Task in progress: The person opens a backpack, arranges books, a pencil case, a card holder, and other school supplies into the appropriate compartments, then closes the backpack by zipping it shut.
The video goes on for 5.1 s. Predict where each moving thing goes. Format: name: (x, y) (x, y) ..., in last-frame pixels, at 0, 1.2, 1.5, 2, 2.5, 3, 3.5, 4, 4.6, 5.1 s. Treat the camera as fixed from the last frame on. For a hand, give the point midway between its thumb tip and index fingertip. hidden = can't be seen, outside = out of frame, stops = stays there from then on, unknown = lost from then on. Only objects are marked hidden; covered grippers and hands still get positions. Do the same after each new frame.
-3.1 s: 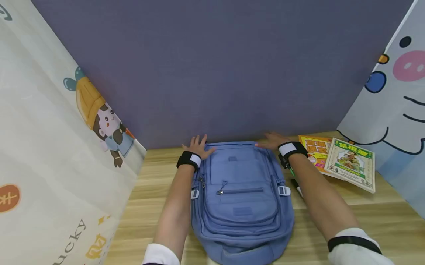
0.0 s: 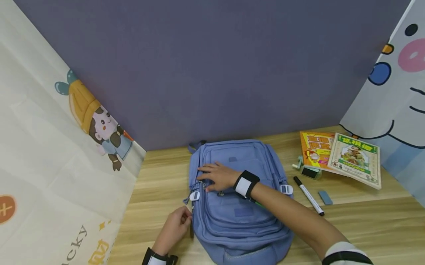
left hand: (192, 221) (201, 250) (212, 254) (209, 249) (202, 241) (213, 239) (211, 236) (211, 237) (218, 239) (246, 239)
right hand: (202, 187) (202, 187) (202, 187) (202, 216) (209, 245) (221, 253) (240, 262) (259, 257) (269, 251) (271, 248)

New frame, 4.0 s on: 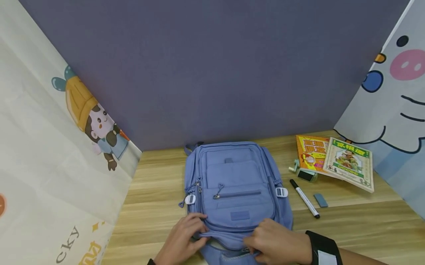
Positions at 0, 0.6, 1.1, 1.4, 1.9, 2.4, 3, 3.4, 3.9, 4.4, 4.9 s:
blue backpack: (238, 202) (237, 202) (238, 202) (236, 202) (232, 202) stops
left hand: (208, 239) (216, 241) (244, 241) (240, 237) (234, 235) (231, 236) (228, 240) stops
right hand: (257, 258) (267, 253) (269, 250) (274, 248) (284, 237) (290, 223) (289, 205) (287, 196) (281, 187) (280, 183) (346, 150)

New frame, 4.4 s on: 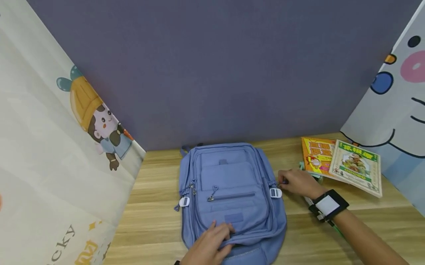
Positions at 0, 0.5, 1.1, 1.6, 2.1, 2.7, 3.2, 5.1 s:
blue backpack: (232, 204) (232, 203) (232, 203) (233, 204) (232, 204) (233, 204) (232, 181) (234, 200)
green and cream book: (356, 166) (356, 166) (355, 166) (358, 165) (365, 150) (300, 149) (249, 239) hidden
left hand: (233, 246) (231, 247) (232, 247) (233, 248) (229, 240) (230, 223) (230, 201) (234, 189)
right hand: (284, 186) (354, 153) (369, 174) (374, 172) (383, 146) (318, 142) (260, 216) (248, 163)

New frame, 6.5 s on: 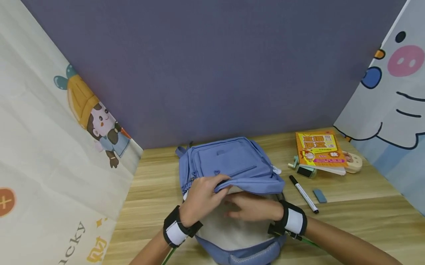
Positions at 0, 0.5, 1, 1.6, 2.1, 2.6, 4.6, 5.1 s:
orange book: (320, 150) (320, 150) (320, 150) (317, 152) (319, 150) (310, 129) hidden hidden
right hand: (222, 212) (262, 161) (342, 135) (333, 156) (329, 150) (327, 121) unknown

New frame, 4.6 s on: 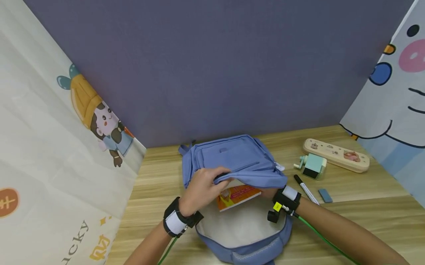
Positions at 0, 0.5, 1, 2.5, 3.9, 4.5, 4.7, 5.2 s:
left hand: (234, 178) (234, 179) (236, 181) (236, 190) (245, 185) unknown

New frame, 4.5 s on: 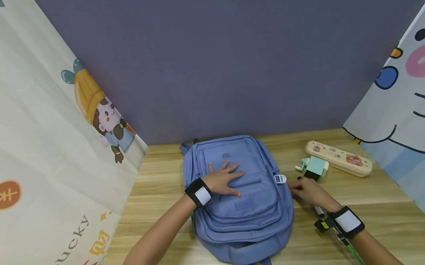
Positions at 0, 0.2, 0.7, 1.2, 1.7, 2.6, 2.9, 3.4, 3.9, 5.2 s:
right hand: (291, 194) (295, 200) (299, 213) (295, 233) (291, 239) (290, 232) (285, 228) (287, 227) (280, 229) (261, 245)

